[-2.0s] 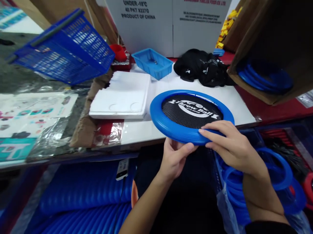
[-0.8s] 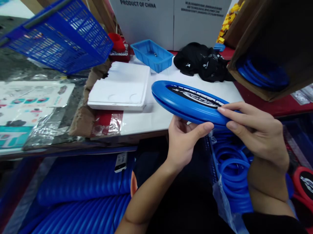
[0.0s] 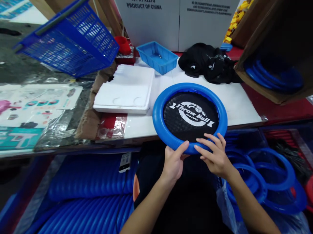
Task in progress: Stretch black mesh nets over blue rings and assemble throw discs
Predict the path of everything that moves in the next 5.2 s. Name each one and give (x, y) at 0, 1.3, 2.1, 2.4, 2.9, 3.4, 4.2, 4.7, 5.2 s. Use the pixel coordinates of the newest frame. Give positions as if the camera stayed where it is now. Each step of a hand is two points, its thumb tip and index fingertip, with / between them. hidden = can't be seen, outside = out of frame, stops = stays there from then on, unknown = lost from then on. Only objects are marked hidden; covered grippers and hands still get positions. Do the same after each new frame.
blue ring throw disc with black mesh: (190, 118) (185, 116) (189, 117) (189, 121) (184, 122) (185, 120) (186, 120) (188, 119) (189, 116)
left hand: (189, 141)/(184, 142) (177, 139)/(170, 134) (179, 141)/(172, 136) (180, 142)/(175, 138) (179, 145)/(171, 138) (175, 140)/(169, 134) (166, 143)/(165, 139) (173, 138)/(173, 138) (173, 135)/(174, 139)
right hand: (202, 155)/(193, 149) (212, 137)/(210, 132) (212, 139)/(227, 132) (211, 140)/(222, 131) (213, 136)/(212, 133) (212, 135)/(212, 132) (210, 134)/(210, 133) (210, 131)/(210, 131) (211, 130)/(211, 127)

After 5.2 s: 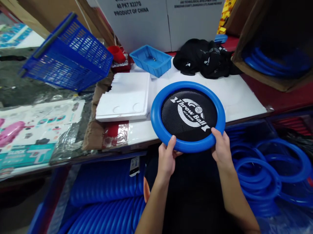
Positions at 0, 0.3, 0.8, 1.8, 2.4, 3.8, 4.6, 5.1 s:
blue ring throw disc with black mesh: (188, 116) (191, 113) (198, 109) (203, 104) (193, 118) (170, 127) (187, 113) (180, 107)
left hand: (174, 137)/(176, 141) (175, 135)/(180, 140) (190, 139)/(192, 134) (225, 127)/(211, 114) (181, 145)/(180, 148) (114, 150)/(139, 129) (117, 165)/(136, 129) unknown
right hand: (213, 128)/(213, 125) (217, 122)/(215, 122) (226, 117)/(222, 116) (235, 103)/(230, 105) (219, 128)/(221, 121) (200, 161)/(202, 153) (202, 144)/(209, 130) (206, 142)/(213, 131)

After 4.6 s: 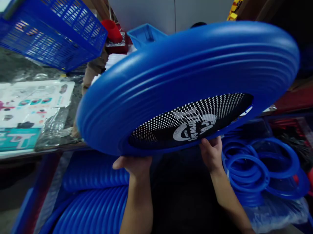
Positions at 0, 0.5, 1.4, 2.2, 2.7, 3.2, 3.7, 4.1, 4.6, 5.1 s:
blue ring throw disc with black mesh: (189, 104) (181, 98) (197, 105) (202, 107) (222, 106) (201, 119) (195, 123) (203, 122) (200, 123) (197, 123)
right hand: (202, 138)/(210, 125) (206, 137)/(213, 126) (200, 141)/(194, 128) (214, 137)/(207, 134) (247, 131)/(264, 109) (238, 143)/(242, 121) (248, 147)/(246, 113) (254, 156)/(248, 124) (230, 173)/(240, 125) (222, 164)/(224, 132)

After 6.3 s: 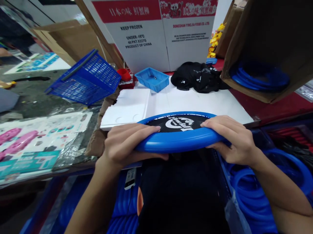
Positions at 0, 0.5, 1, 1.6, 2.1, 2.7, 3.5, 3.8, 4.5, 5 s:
blue ring throw disc with black mesh: (179, 129) (179, 132) (180, 130) (175, 97) (168, 105) (176, 118) (176, 122) (174, 120) (176, 119) (178, 121)
left hand: (163, 150)/(162, 129) (169, 154)/(167, 133) (174, 149)/(176, 124) (175, 103)/(173, 82) (138, 121)/(136, 98) (160, 137)/(163, 119) (171, 148)/(175, 126) (169, 146)/(172, 122) (170, 149)/(172, 123) (158, 147)/(162, 122)
right hand: (207, 144)/(201, 126) (203, 149)/(198, 129) (194, 147)/(184, 126) (188, 97)/(179, 79) (197, 118)/(197, 94) (192, 142)/(189, 117) (189, 143)/(184, 125) (186, 141)/(182, 124) (186, 142)/(181, 126) (197, 145)/(194, 120)

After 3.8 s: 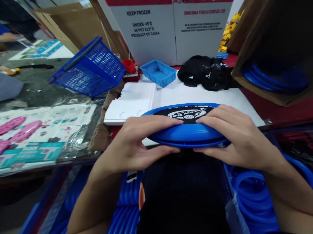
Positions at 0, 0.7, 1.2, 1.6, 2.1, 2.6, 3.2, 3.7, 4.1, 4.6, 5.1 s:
blue ring throw disc with black mesh: (187, 122) (190, 122) (191, 123) (195, 123) (194, 121) (193, 122) (195, 124) (195, 121) (197, 124) (198, 125) (193, 127)
left hand: (181, 152)/(185, 125) (182, 156)/(186, 127) (167, 151)/(173, 124) (176, 156)/(183, 126) (181, 152)/(182, 126) (186, 156)/(189, 126) (189, 152)/(197, 129) (193, 143)/(198, 118) (167, 141)/(170, 119) (179, 142)/(187, 122) (173, 151)/(182, 125)
right hand: (198, 146)/(195, 127) (199, 148)/(194, 129) (212, 153)/(209, 123) (211, 152)/(211, 126) (212, 149)/(209, 124) (215, 149)/(212, 121) (202, 152)/(199, 126) (203, 140)/(198, 120) (223, 141)/(225, 113) (213, 143)/(216, 123) (212, 149)/(210, 125)

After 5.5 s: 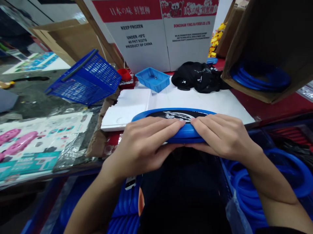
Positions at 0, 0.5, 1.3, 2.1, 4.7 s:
blue ring throw disc with black mesh: (180, 124) (182, 122) (184, 125) (183, 121) (177, 83)
left hand: (179, 141)/(188, 125) (173, 138)/(180, 116) (181, 144)/(190, 123) (154, 136)/(156, 114) (172, 23)/(167, 50)
right hand: (188, 146)/(188, 125) (193, 137)/(190, 114) (202, 140)/(201, 122) (216, 133)/(217, 114) (180, 36)/(182, 39)

